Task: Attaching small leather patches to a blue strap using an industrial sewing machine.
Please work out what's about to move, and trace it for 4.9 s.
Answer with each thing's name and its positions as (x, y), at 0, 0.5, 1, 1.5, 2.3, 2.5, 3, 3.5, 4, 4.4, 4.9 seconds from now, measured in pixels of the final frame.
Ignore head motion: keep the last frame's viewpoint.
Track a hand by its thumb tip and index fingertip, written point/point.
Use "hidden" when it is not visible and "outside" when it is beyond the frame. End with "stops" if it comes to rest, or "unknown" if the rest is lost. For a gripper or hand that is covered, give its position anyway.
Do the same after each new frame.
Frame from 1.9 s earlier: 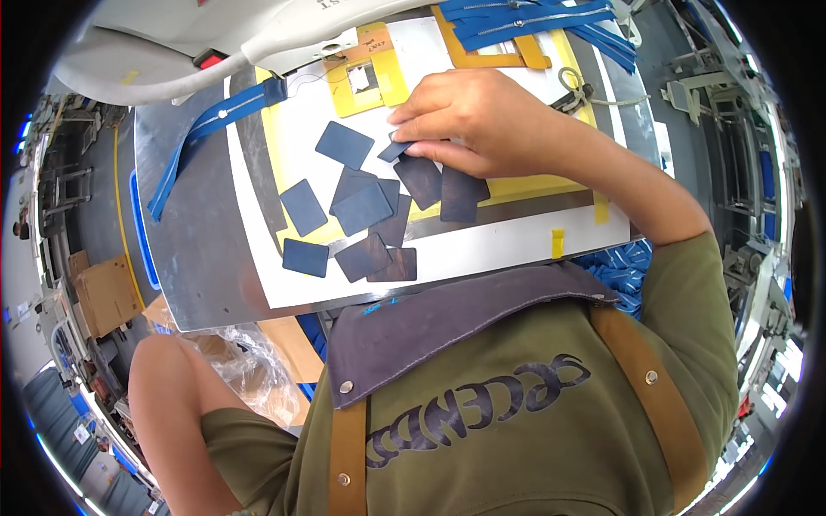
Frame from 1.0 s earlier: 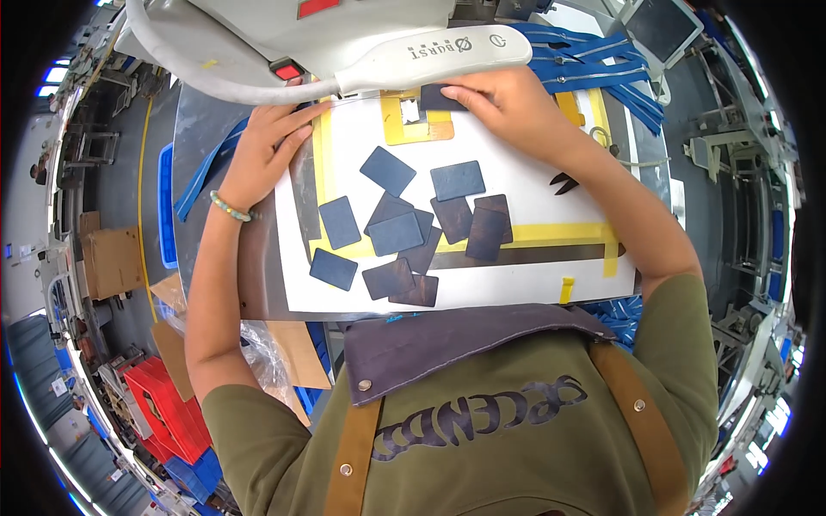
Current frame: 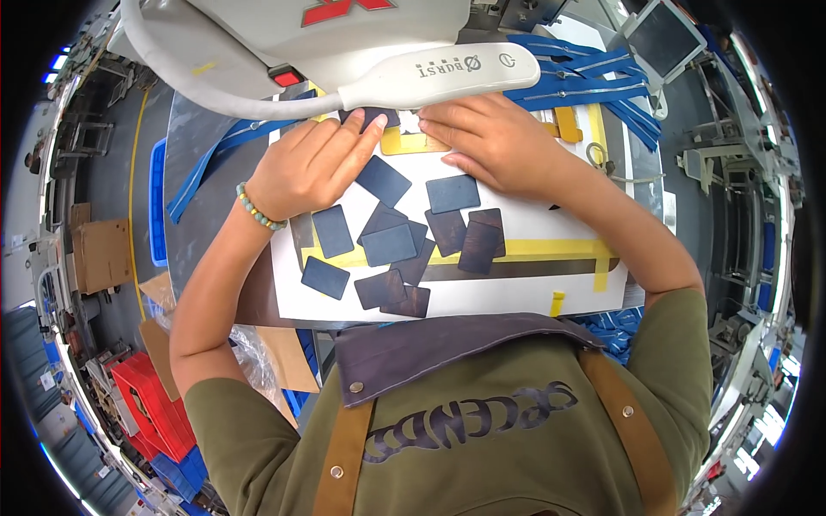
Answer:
navy leather patch: (370, 117) (407, 124) (414, 124) (412, 122) (413, 119) (406, 119) (404, 122) (395, 115) (395, 111) stops
blue zipper strap: hidden hidden hidden hidden hidden hidden (577, 71) (512, 114) (497, 109) (507, 118) (505, 120)
left hand: (349, 143)/(376, 120) (377, 149)/(395, 132) (381, 150)/(389, 140) (380, 146)/(390, 140) (386, 145)/(400, 131) (372, 144)/(394, 126) (365, 136)/(382, 126) (395, 154)/(406, 132) (404, 160)/(409, 127) (402, 159)/(409, 128) (412, 158)/(410, 130)
right hand: (448, 157)/(431, 128) (457, 144)/(451, 126) (459, 148)/(432, 129) (454, 151)/(431, 129) (452, 146)/(427, 132) (518, 95)/(503, 79) (560, 72)/(558, 70) (442, 107)/(439, 89) (501, 100)/(499, 84) (509, 88)/(495, 59) (513, 89)/(466, 74)

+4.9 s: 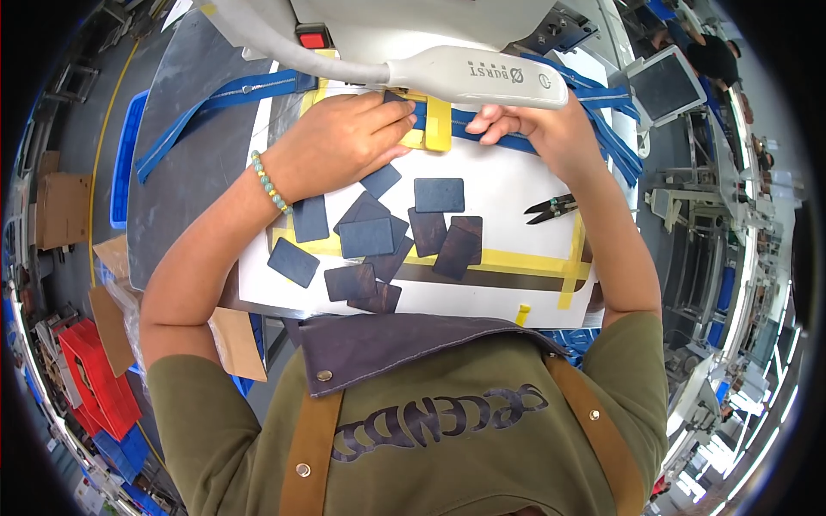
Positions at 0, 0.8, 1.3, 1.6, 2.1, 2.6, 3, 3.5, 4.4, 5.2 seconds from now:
navy leather patch: (394, 99) (392, 101) (398, 113) (412, 116) (416, 113) (408, 115) stops
blue zipper strap: (506, 134) (530, 138) (545, 138) (545, 139) (542, 141) (545, 141) (545, 142) (559, 143) stops
left hand: (402, 153)/(406, 125) (396, 152)/(397, 127) (370, 165)/(389, 118) (379, 172)/(403, 120) (398, 167)/(406, 124) (377, 166)/(388, 127) (377, 169)/(395, 129) (384, 168)/(402, 129) (373, 158)/(397, 129) (373, 156)/(398, 125)
right hand: (523, 106)/(482, 82) (460, 148)/(427, 126) (460, 150)/(414, 124) (457, 150)/(418, 128) (459, 149)/(429, 127) (454, 149)/(426, 128) (454, 150)/(428, 129) (461, 150)/(442, 128) (473, 164)/(446, 135) (483, 161)/(437, 131)

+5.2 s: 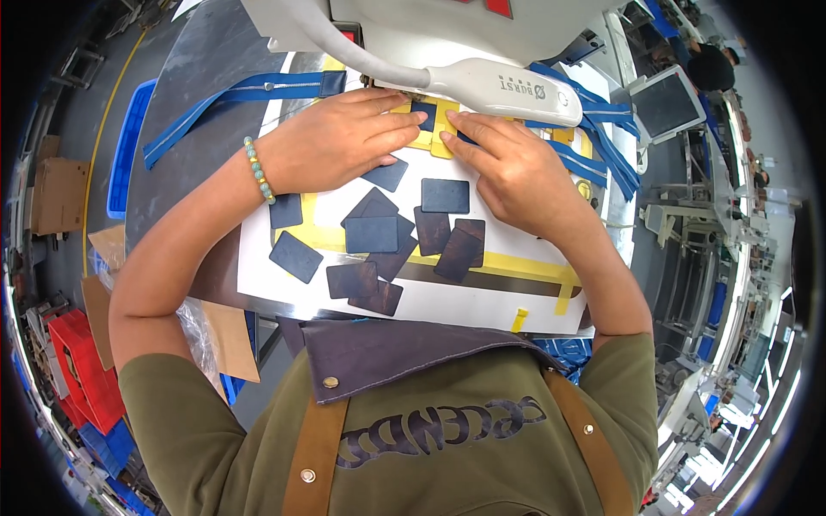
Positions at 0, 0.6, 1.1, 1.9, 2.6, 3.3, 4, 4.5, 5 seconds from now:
navy leather patch: (423, 116) (423, 116) (423, 116) (427, 126) (432, 163) (424, 152) (434, 164) (439, 161) (444, 157)
blue zipper strap with leather tab: (227, 94) (227, 94) (227, 94) (220, 155) (291, 178) stops
blue zipper strap: (565, 156) (565, 156) (565, 156) (586, 179) (535, 197) (527, 194) (519, 237) (507, 268) (513, 265)
left hand: (384, 159)/(410, 129) (380, 150)/(400, 120) (356, 122)/(369, 110) (365, 121)/(370, 101) (432, 189)/(442, 153) (420, 146)/(427, 148) (425, 167)/(430, 152) (430, 175)/(429, 176) (438, 168)/(436, 149)
right hand: (490, 169)/(448, 138) (485, 162)/(443, 129) (485, 162)/(451, 130) (493, 136)/(477, 118) (492, 157)/(478, 158) (482, 145)/(460, 150) (451, 167)/(449, 160) (438, 194)/(441, 173) (456, 176)/(459, 162)

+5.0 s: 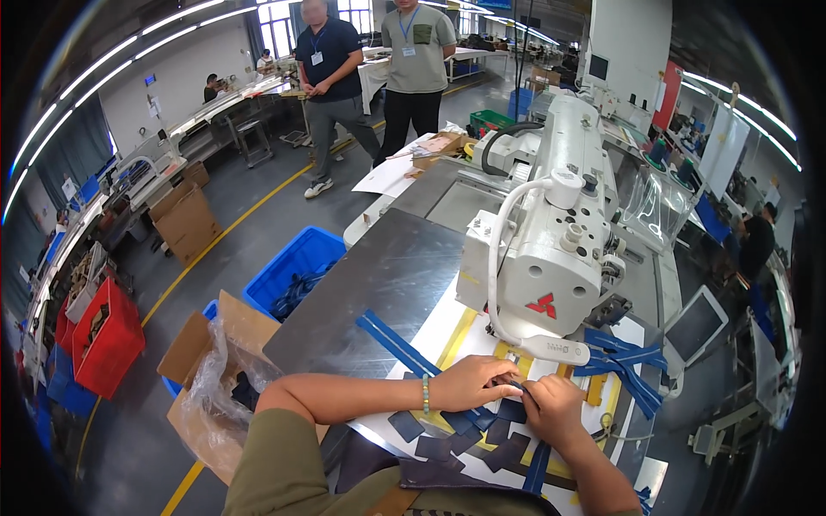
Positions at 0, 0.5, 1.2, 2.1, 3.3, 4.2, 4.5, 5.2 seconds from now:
navy leather patch: (517, 383) (521, 381) (509, 381) (536, 387) hidden hidden (456, 358) (454, 334)
blue zipper strap with leather tab: (416, 360) (416, 360) (416, 360) (416, 360) (439, 366) (374, 352) (439, 370) (396, 293)
blue zipper strap: (542, 449) (551, 445) (554, 441) (568, 425) (593, 414) (370, 349) (413, 355) (391, 285)
left hand: (513, 390)/(514, 379) (510, 385)/(516, 375) (507, 377)/(507, 377) (478, 502)/(502, 495) (458, 396)/(455, 384) (399, 343)/(401, 335) (403, 361)/(401, 340) (348, 293)/(373, 258)
right hand: (522, 397)/(526, 388) (521, 394)/(522, 390) (514, 392)/(509, 387) (540, 380)/(541, 386) (602, 414)/(585, 380) (441, 418)/(415, 396) outside/(447, 508) outside/(518, 494)

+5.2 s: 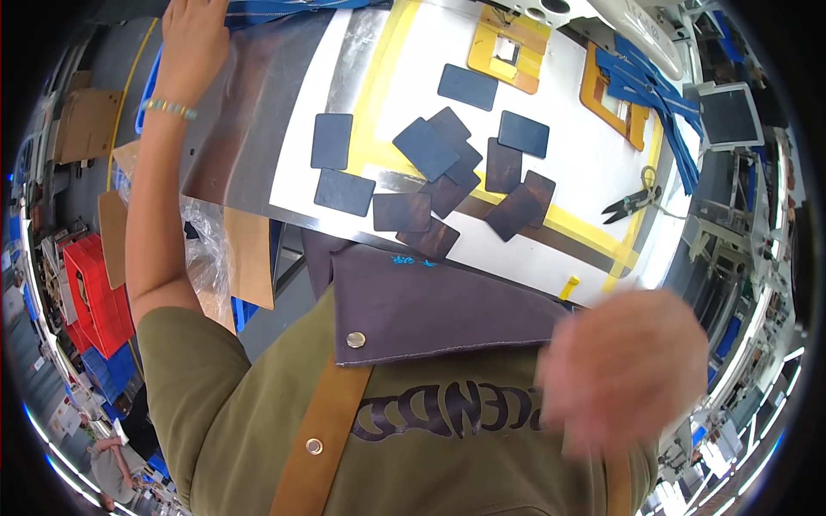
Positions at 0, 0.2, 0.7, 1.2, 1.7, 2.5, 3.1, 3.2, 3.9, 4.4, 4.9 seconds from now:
navy leather patch: (381, 24) (378, 16) outside outside outside hidden hidden hidden hidden hidden hidden
blue zipper strap with leather tab: (277, 10) (267, 25) stops
navy leather patch: (467, 86) (467, 86) (484, 99) stops
navy leather patch: (343, 192) (343, 192) (400, 195) (455, 200) stops
dark leather patch: (430, 237) (430, 237) (506, 196) (509, 189) (516, 137) (505, 62) (489, 58) (489, 58) (495, 65) (494, 59) (487, 60)
navy leather patch: (523, 134) (523, 134) (523, 130) (528, 129) (540, 121) (535, 127) stops
dark leather patch: (503, 166) (503, 166) (538, 162) (536, 157) (543, 158) (536, 160) stops
left hand: (201, 48)/outside (350, 182)/(358, 54) (480, 173)/(511, 91) (465, 196)/(516, 143) (454, 94)/(488, 67) (456, 76)/(488, 68) (445, 54)/(465, 50) (444, 55)/(470, 53) (446, 70)/(463, 67) (449, 65)/(476, 58) (446, 61)/(475, 57)
right hand: (572, 421)/(591, 394) (500, 259)/(507, 164) (520, 186)/(526, 117) (512, 211)/(520, 167) (528, 198)/(539, 184) (533, 71)/(520, 58) (538, 86)/(526, 63) (536, 89)/(520, 63) (526, 87)/(510, 63) (519, 89)/(511, 69) (631, 72)/(629, 60)

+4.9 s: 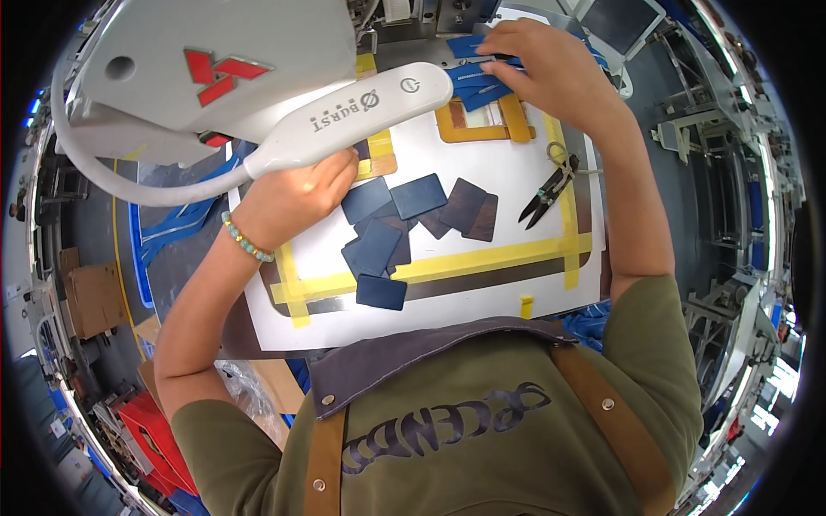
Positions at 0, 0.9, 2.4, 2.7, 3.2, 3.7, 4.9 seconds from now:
blue zipper strap: (497, 54) (407, 156) (447, 131) (460, 129) (458, 131) (499, 124) (502, 125)
dark leather patch: (360, 151) (347, 152) (348, 146) (338, 138) (336, 137) (337, 150) (361, 145)
yellow hinged sewing jig: (370, 156) (370, 156) (370, 156) (365, 160) (349, 165) stops
left hand: (330, 174)/(348, 157) (347, 187)/(356, 167) (355, 187)/(354, 158) (355, 187)/(351, 162) (359, 183)/(351, 164) (330, 191)/(320, 169) (352, 203)/(358, 160)
right hand: (493, 65)/(486, 53) (429, 166)/(419, 163) (400, 87)/(379, 53) (437, 141)/(415, 141) (433, 150)/(400, 140) (420, 163)/(367, 152) (419, 155)/(378, 148)

